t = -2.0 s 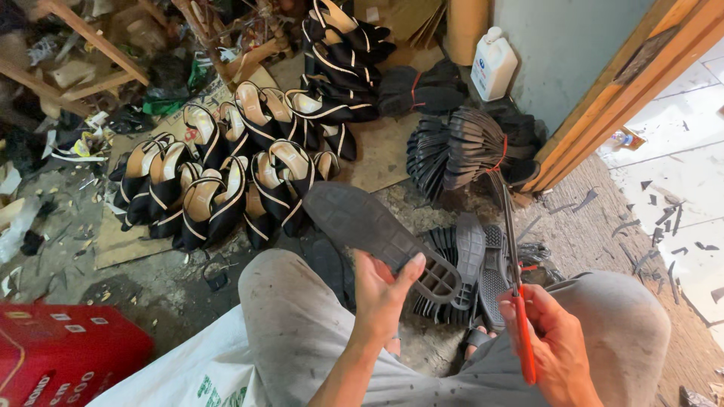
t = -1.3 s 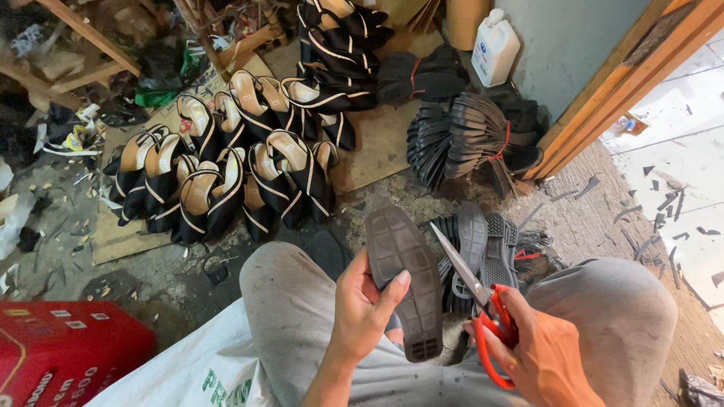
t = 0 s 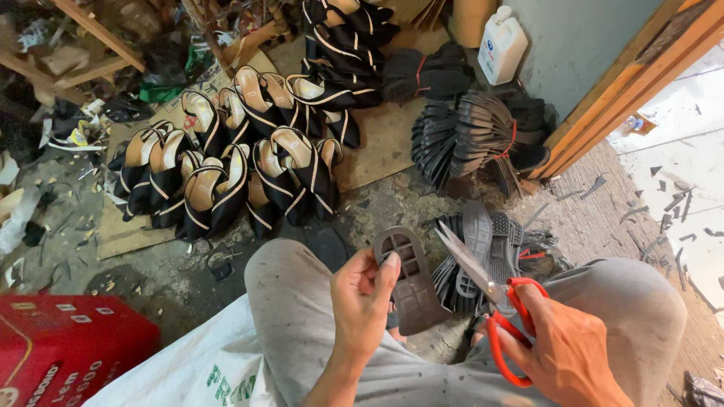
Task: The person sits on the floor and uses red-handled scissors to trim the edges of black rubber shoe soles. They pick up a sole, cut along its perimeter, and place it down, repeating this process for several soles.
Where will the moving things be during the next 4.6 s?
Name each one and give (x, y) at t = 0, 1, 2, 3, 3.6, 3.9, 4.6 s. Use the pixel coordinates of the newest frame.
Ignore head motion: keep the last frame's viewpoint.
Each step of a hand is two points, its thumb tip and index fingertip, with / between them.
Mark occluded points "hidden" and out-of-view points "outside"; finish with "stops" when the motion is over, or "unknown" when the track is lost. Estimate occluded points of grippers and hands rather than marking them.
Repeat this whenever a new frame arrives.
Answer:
red-handled scissors: (498, 294) (510, 279) (476, 301) (553, 275) (562, 268) (563, 268) (484, 304)
black rubber shoe sole: (409, 280) (396, 263) (372, 242) (338, 243) stops
black rubber shoe sole: (475, 245) (475, 245) (475, 245) (475, 245) (476, 238) (489, 232) (410, 273)
left hand: (395, 259)/(400, 262) (358, 238)/(364, 233) (416, 278)/(395, 249) (316, 252)/(290, 229) (491, 258)/(458, 216) (494, 222)/(474, 194) (405, 258)/(401, 263)
right hand: (493, 325)/(517, 290) (500, 314)/(528, 286) (471, 333)/(498, 294) (540, 297)/(554, 276) (553, 282)/(536, 275) (552, 280)/(538, 277) (480, 336)/(503, 297)

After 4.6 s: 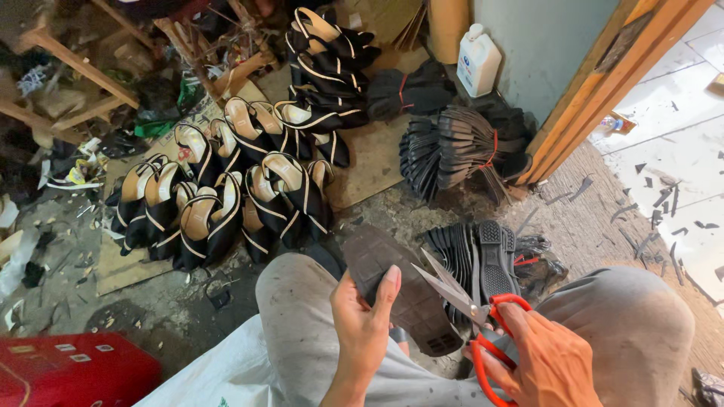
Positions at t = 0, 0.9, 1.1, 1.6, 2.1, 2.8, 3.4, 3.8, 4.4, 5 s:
red-handled scissors: (480, 314) (473, 312) (479, 312) (478, 308) (479, 305) (498, 309) (501, 306) (507, 310) stops
black rubber shoe sole: (402, 288) (403, 305) (398, 297) (407, 306) (415, 310) (407, 315) (405, 325) (405, 324) (401, 332) (403, 336)
left hand: (395, 274)/(392, 279) (401, 285)/(397, 291) (401, 285)/(397, 288) (414, 295)/(408, 297) (422, 302)/(416, 299) (414, 312)/(415, 268) (418, 323)/(420, 267) (415, 327)/(424, 275) (410, 343)/(430, 300) (409, 345)/(428, 290)
right hand: (478, 347)/(498, 305) (469, 348)/(494, 310) (476, 348)/(499, 310) (477, 345)/(497, 307) (475, 340)/(501, 302) (511, 348)/(521, 303) (511, 349)/(526, 302) (518, 352)/(536, 306) (518, 362)/(522, 307) (520, 353)/(536, 304)

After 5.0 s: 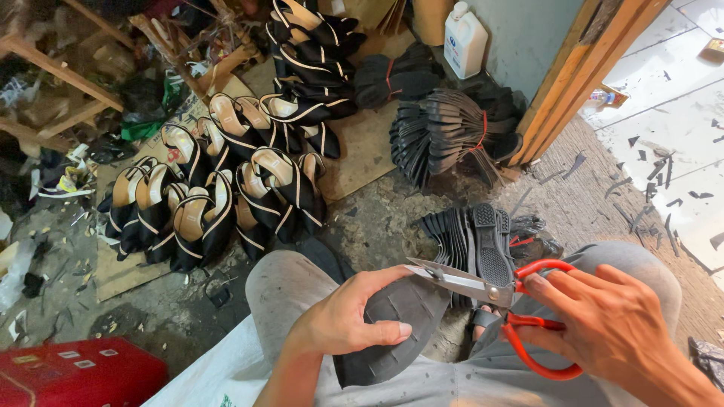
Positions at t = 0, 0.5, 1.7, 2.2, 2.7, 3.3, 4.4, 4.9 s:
red-handled scissors: (501, 296) (540, 265) (475, 288) (476, 289) (477, 287) (474, 285) (488, 276) (498, 271)
black rubber shoe sole: (398, 323) (360, 252) (347, 255) (354, 258) (360, 257) (366, 258) (370, 261) (412, 283)
left hand: (405, 332)/(422, 277) (351, 229)/(339, 209) (386, 273)/(326, 221) (388, 276)/(334, 221) (389, 280)/(346, 226) (390, 280)/(372, 252) (398, 283)/(379, 254) (365, 254)/(369, 248)
right hand: (516, 333)/(531, 284) (543, 306)/(559, 269) (475, 320)/(496, 274) (475, 324)/(496, 284) (477, 321)/(499, 286) (476, 321)/(495, 276) (483, 313)/(496, 278) (479, 319)/(487, 298)

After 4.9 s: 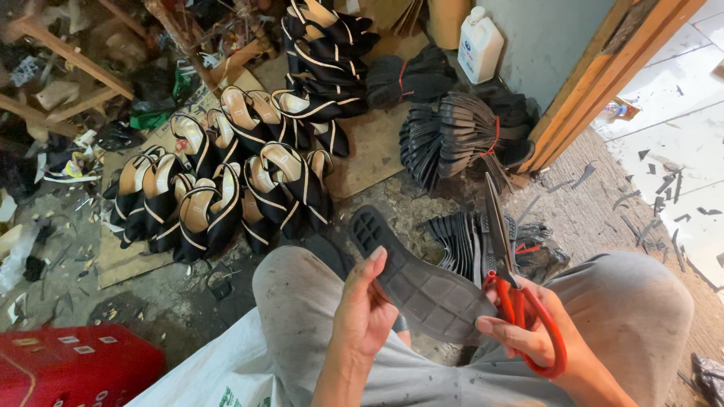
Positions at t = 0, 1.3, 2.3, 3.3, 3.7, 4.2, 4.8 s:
red-handled scissors: (506, 277) (478, 291) (474, 279) (484, 301) (479, 299) (476, 298) (472, 282)
black rubber shoe sole: (419, 285) (402, 275) (420, 285) (403, 274) (403, 275) (403, 277) (424, 306)
left hand: (372, 254)/(377, 248) (377, 255)/(369, 240) (404, 266)/(393, 239) (365, 248)/(367, 246) (373, 253)/(369, 242) (375, 254)/(371, 244) (411, 269)/(412, 267)
right hand: (484, 325)/(493, 304) (481, 326)/(501, 282) (482, 315)/(501, 277) (483, 332)/(507, 292) (479, 332)/(499, 293) (478, 334)/(498, 300) (471, 317)/(495, 275)

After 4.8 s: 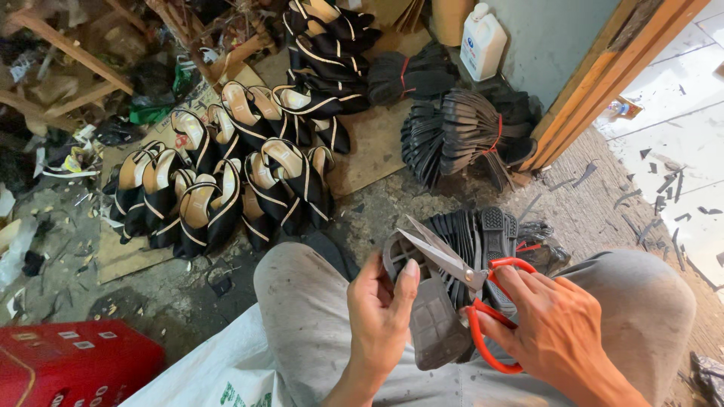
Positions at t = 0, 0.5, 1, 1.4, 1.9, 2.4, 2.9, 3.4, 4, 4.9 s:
red-handled scissors: (474, 279) (497, 291) (495, 291) (507, 292) (517, 289) (514, 274) (480, 284) (489, 290) stops
black rubber shoe sole: (427, 303) (384, 317) (383, 320) (375, 334) (377, 334) (360, 238) (357, 249) (354, 237) (357, 237) (384, 248)
left hand: (414, 266)/(414, 264) (401, 273)/(410, 265) (403, 283)/(415, 275) (406, 301)/(423, 290) (414, 303)/(431, 294) (400, 254)/(375, 211) (411, 266)/(346, 212) (405, 271)/(357, 199) (412, 278)/(363, 198) (394, 258)/(373, 229)
right hand: (473, 314)/(497, 272) (508, 328)/(526, 294) (507, 330)/(520, 285) (526, 327)/(531, 281) (545, 323)/(549, 278) (506, 304)/(528, 271) (475, 318)/(506, 276) (491, 327)/(512, 281) (487, 319)/(509, 277) (482, 327)/(512, 290)

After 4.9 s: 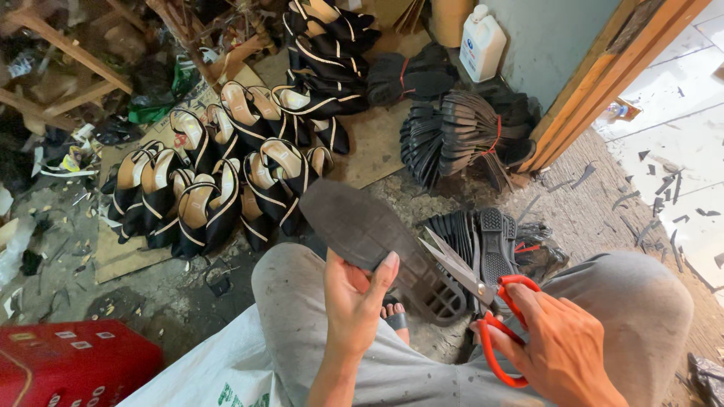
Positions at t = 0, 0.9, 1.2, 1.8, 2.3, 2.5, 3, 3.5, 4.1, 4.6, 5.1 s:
red-handled scissors: (484, 293) (478, 293) (479, 293) (482, 290) (481, 291) (483, 291) (489, 288) (511, 279) (502, 284) (487, 285) (536, 267)
black rubber shoe sole: (382, 249) (389, 263) (392, 265) (399, 270) (419, 297) (412, 292) (408, 298) (398, 300) (389, 259) (366, 244) (310, 264)
left hand: (392, 259)/(371, 230) (409, 277)/(381, 250) (412, 280)/(386, 254) (405, 277)/(395, 268) (413, 281)/(406, 264) (415, 285)/(407, 266) (413, 290)/(411, 252) (403, 279)/(406, 253) (407, 274)/(381, 225) (372, 257)/(363, 245) (282, 264)/(247, 249)
right hand: (481, 328)/(510, 291) (475, 325)/(500, 289) (478, 326)/(502, 293) (477, 323)/(504, 290) (481, 324)/(508, 287) (482, 327)/(508, 289) (489, 324)/(512, 286) (512, 313)/(537, 280) (501, 318)/(523, 277) (488, 318)/(512, 286) (530, 302)/(552, 271)

